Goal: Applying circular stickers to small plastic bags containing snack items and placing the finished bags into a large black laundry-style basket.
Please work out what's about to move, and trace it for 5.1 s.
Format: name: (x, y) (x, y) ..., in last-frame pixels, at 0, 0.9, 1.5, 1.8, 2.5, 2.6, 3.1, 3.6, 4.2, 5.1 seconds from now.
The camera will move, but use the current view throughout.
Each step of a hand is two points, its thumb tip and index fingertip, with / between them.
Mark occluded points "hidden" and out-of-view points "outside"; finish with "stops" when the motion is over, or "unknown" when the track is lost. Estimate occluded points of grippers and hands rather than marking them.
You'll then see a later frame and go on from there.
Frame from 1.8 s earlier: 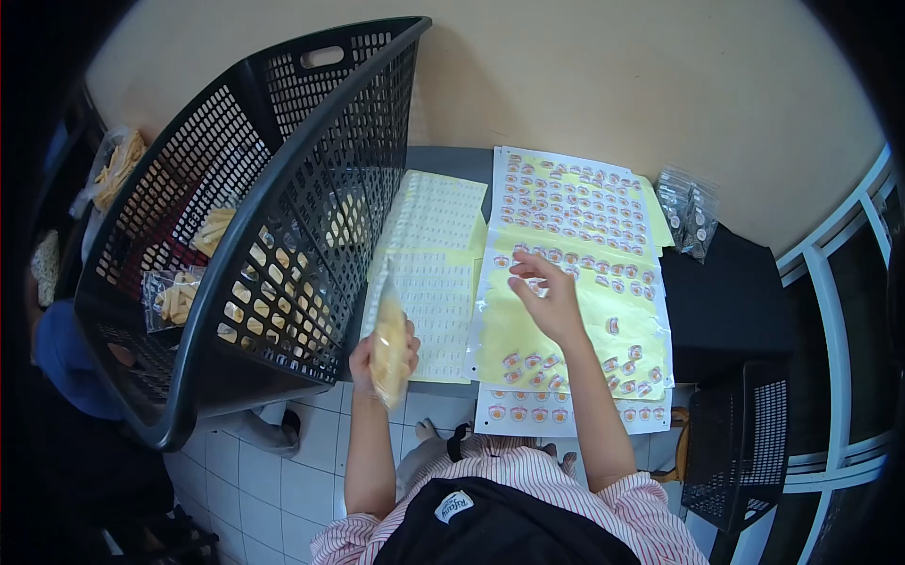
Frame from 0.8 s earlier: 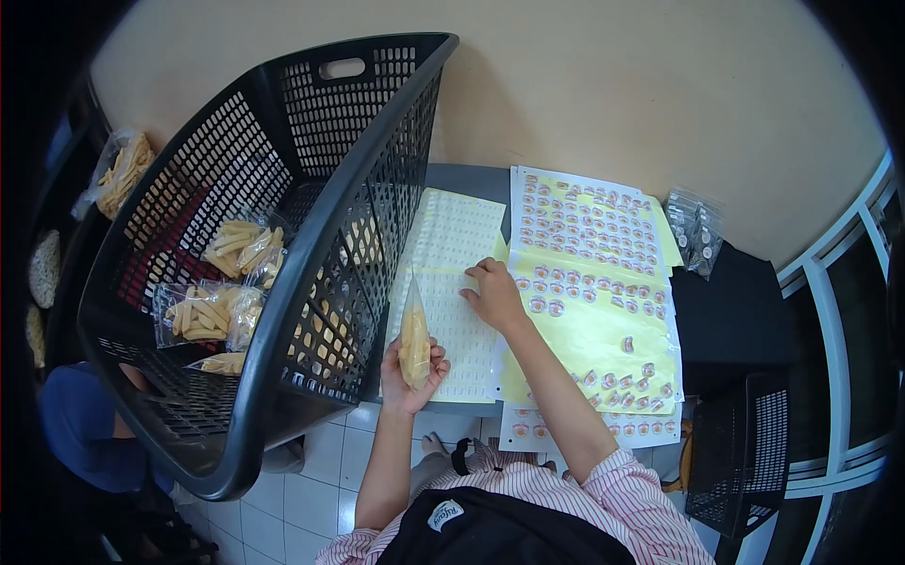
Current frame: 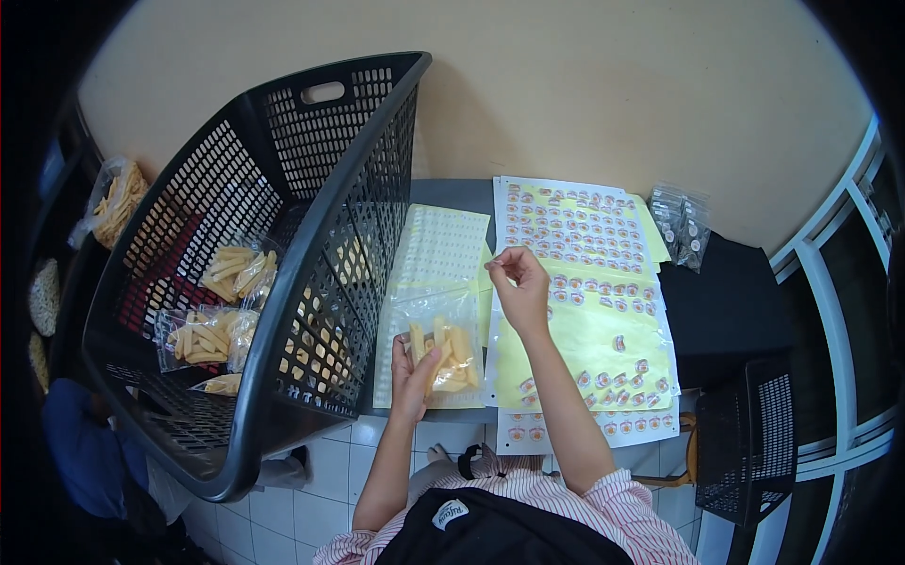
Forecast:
clear bag of yellow snack sticks: (440, 346) (465, 337) (472, 345) (472, 346) (476, 342) (480, 343) (486, 348) (486, 326) (462, 344) (500, 338)
small white label: (489, 266) (470, 290) (464, 302) (465, 303) (465, 303) (465, 304) (471, 307) (441, 282) (427, 307) (443, 336)
round logo sticker: (618, 343) (618, 343) (618, 343) (618, 343) (618, 343) (618, 343) (618, 343) (618, 343) (618, 343) (587, 335)
left hand: (434, 350)/(420, 331) (471, 349)/(439, 304) (483, 356)/(453, 301) (487, 356)/(455, 304) (492, 358)/(460, 305) (492, 360)/(460, 306) (496, 367)/(463, 310) (484, 340)/(437, 289) (457, 357)/(451, 329) (508, 360)/(481, 331)
right hand: (488, 266)/(494, 266) (478, 298)/(471, 289) (476, 306)/(466, 262) (476, 307)/(471, 261) (473, 308)/(481, 262) (476, 307)/(485, 261) (479, 312)/(499, 259) (509, 369)/(512, 311) (565, 344)/(568, 316) (584, 344)/(589, 343)

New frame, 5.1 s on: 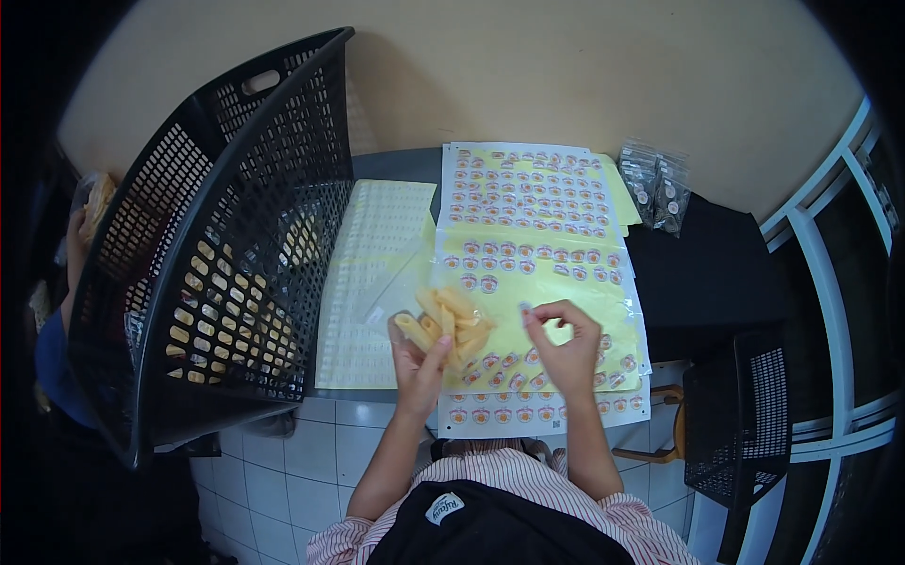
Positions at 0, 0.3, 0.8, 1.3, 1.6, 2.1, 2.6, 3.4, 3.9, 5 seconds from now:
clear bag of yellow snack sticks: (436, 314) (436, 306) (426, 303) (425, 304) (424, 303) (429, 297) (480, 274) (692, 234) (687, 200) (722, 198)
small white label: (375, 315) (383, 336) (389, 355) (392, 357) (387, 355) (369, 325) (408, 278) (645, 201) (675, 175) (718, 180)
round logo sticker: (526, 309) (472, 306) (455, 309) (453, 305) (448, 310) (450, 312) (485, 295) (661, 251) (673, 211) (713, 210)
left hand: (444, 338)/(417, 307) (458, 332)/(425, 298) (455, 331)/(408, 292) (454, 331)/(406, 291) (447, 337)/(403, 294) (436, 309)/(418, 286) (469, 280)/(466, 263) (564, 296)/(521, 246) (340, 376)/(313, 363) (361, 371)/(347, 358)
right hand: (526, 319)/(533, 318) (470, 315)/(479, 321) (455, 317)/(466, 328) (452, 313)/(463, 324) (445, 315)/(468, 327) (452, 316)/(515, 270) (499, 315)/(542, 264) (663, 268)/(667, 252) (669, 224)/(672, 222) (707, 219)/(712, 222)

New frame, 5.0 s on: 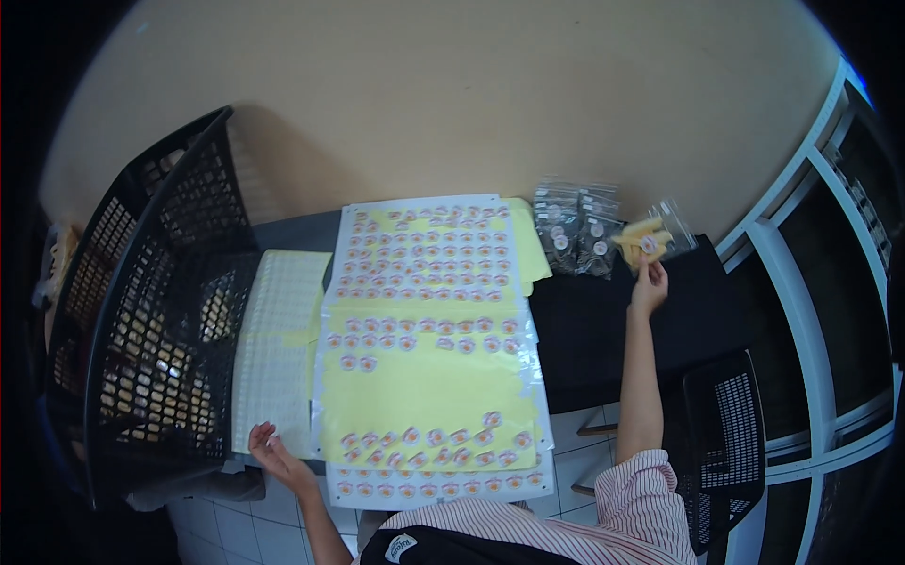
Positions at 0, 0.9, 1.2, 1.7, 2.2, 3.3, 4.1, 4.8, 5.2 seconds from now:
clear bag of yellow snack sticks: (649, 237) (628, 215) (626, 214) (626, 214) (626, 214) hidden hidden hidden hidden
small white label: (653, 210) (625, 202) (622, 197) hidden hidden hidden hidden hidden hidden
round logo sticker: (649, 244) (628, 228) (627, 223) hidden hidden hidden hidden hidden hidden
large black laundry basket: (158, 318) (158, 318) (158, 318) (158, 318) (158, 318) (176, 350) stops
clear bag of dark snack pieces: hidden hidden hidden hidden hidden hidden hidden (208, 360) (174, 353)
clear bag of yellow snack sticks: hidden hidden hidden hidden (132, 332) (132, 332) (151, 299) (161, 289) (161, 289)
clear bag of yellow snack sticks: hidden hidden hidden hidden (149, 334) (149, 334) (153, 325) (156, 302) (156, 302)
left hand: (270, 439)/(259, 426) (252, 448)/(243, 439) (255, 444)/(247, 435) (276, 443)/(285, 443) unknown
right hand: (641, 256)/(650, 257) (630, 233)/(643, 231) (636, 236)/(648, 234) (627, 164)/(630, 149) (135, 299)/(115, 266) (101, 402)/(120, 362) (98, 403)/(118, 368) (93, 392)/(115, 371) (93, 396)/(118, 372)

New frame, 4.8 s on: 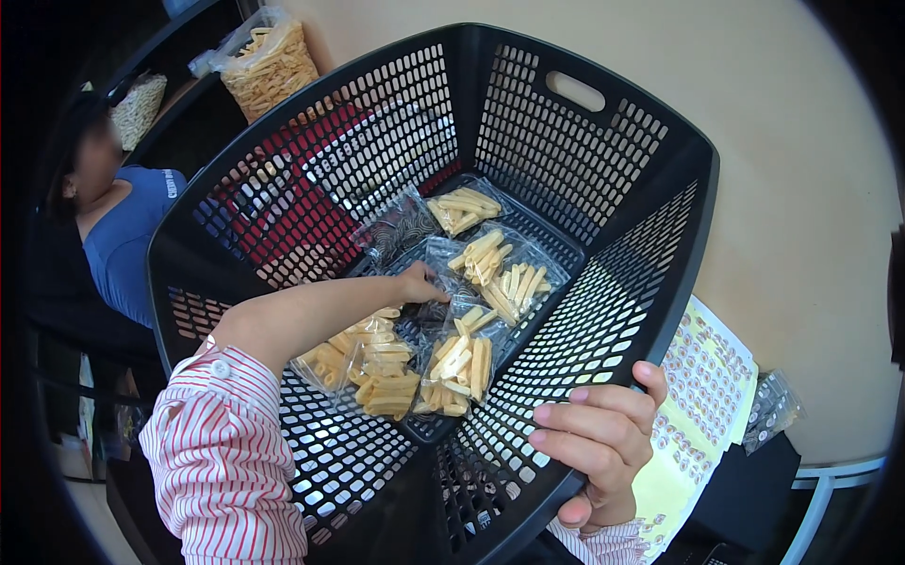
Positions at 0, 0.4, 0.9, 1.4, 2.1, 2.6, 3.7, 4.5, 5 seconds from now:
clear bag of dark striped snacks: (393, 226) (408, 225) (417, 232) (510, 98) (739, 410) (693, 411) (675, 430) (564, 446) (658, 553)
clear bag of dark snack pieces: (438, 297) (395, 257) (401, 255) (484, 136) (793, 381) (752, 374) (740, 396) (555, 389) (555, 407)
clear bag of yellow snack sticks: (382, 314) (382, 314) (382, 314) (382, 314) (379, 310) (451, 263) (474, 272) hidden hidden
clear bag of yellow snack sticks: (346, 339) (346, 339) (346, 339) (346, 339) (346, 339) (346, 339) (329, 270) hidden hidden
left hand: (449, 299)/(429, 279) (393, 233)/(395, 225) (402, 226)/(393, 223) (480, 74)/(487, 75) (405, 305)/(389, 278) (457, 255)/(458, 232) (363, 271)/(382, 219) unknown
right hand: (560, 519)/(531, 436) (559, 526)/(532, 434) (563, 527)/(536, 432) (693, 429)/(751, 294) (786, 413)/(786, 378) (739, 413)/(742, 383) (717, 434)/(732, 389) (544, 411)/(587, 379) (629, 512)/(662, 480)

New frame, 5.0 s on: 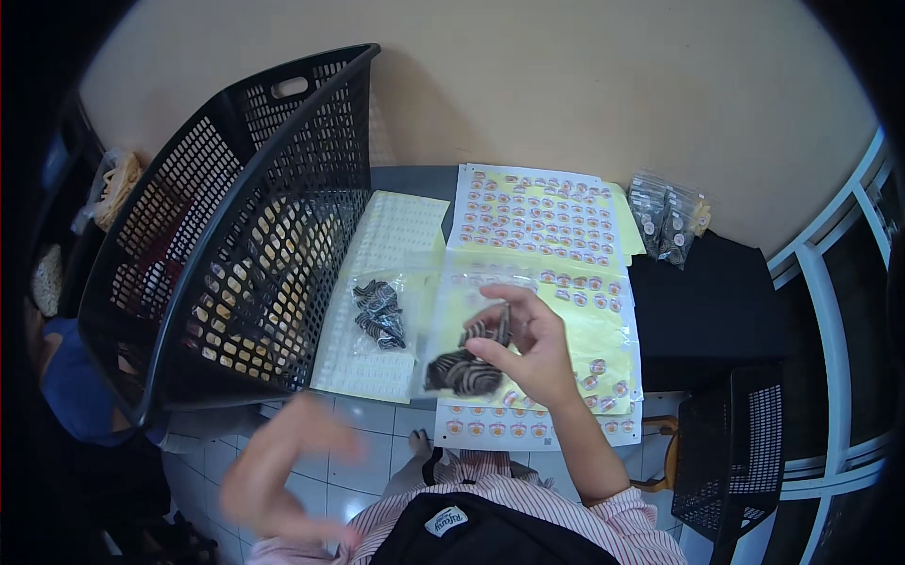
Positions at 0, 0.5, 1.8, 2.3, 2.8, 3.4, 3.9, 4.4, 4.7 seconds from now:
clear bag of dark striped snacks: (474, 346) (517, 387) (498, 374) (475, 380) (468, 372) (456, 365) (485, 361) (505, 349) (506, 356)
left hand: (360, 522)/(339, 429) (510, 365)/(493, 341) (497, 353)/(471, 304) (476, 358)/(444, 308) (460, 345)/(413, 303) (429, 332)/(382, 290) (437, 317)/(408, 254) (492, 325)/(446, 245) (495, 326)/(449, 250)
right hand: (468, 346)/(481, 292) (534, 360)/(532, 342) (504, 353)/(507, 346) (481, 358)/(487, 351) (485, 348)/(485, 345) (490, 341)/(469, 339) (527, 342)/(518, 336) (543, 342)/(548, 339) (543, 351)/(548, 347)

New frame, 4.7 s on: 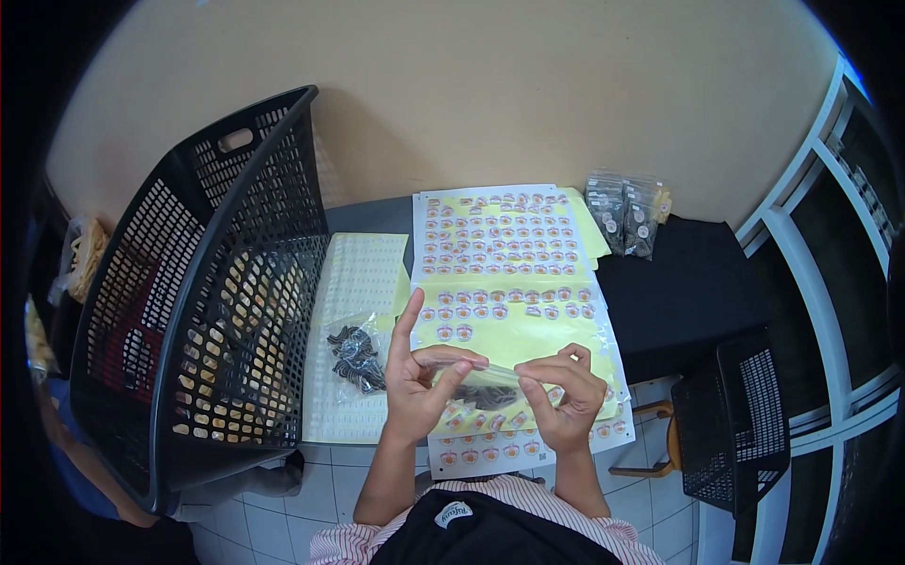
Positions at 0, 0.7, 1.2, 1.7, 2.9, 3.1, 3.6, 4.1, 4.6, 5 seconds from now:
clear bag of dark striped snacks: (484, 390) (379, 391) (386, 383) (418, 369) (443, 374) (443, 374) (441, 383) (441, 385) (441, 389) (432, 392)
round logo sticker: (464, 332) (464, 332) (464, 332) (465, 332) (435, 364) (437, 363) (431, 376) (432, 384) (429, 388) (422, 390)
left hand: (467, 362)/(410, 293) (363, 401)/(383, 378) (370, 381)/(389, 365) (392, 362)/(416, 351) (455, 395)/(437, 363) (457, 395)/(438, 366) (457, 400)/(439, 370) (459, 403)/(439, 362) (460, 411)/(426, 354) (455, 412)/(417, 356)
right hand: (519, 378)/(523, 374) (519, 320)/(517, 294) (475, 331)/(479, 328) (474, 331)/(479, 331) (463, 354)/(467, 347) (466, 356)/(470, 349) (459, 365)/(464, 358) (459, 369)/(462, 363) (454, 367)/(468, 333) (434, 366)/(473, 304)

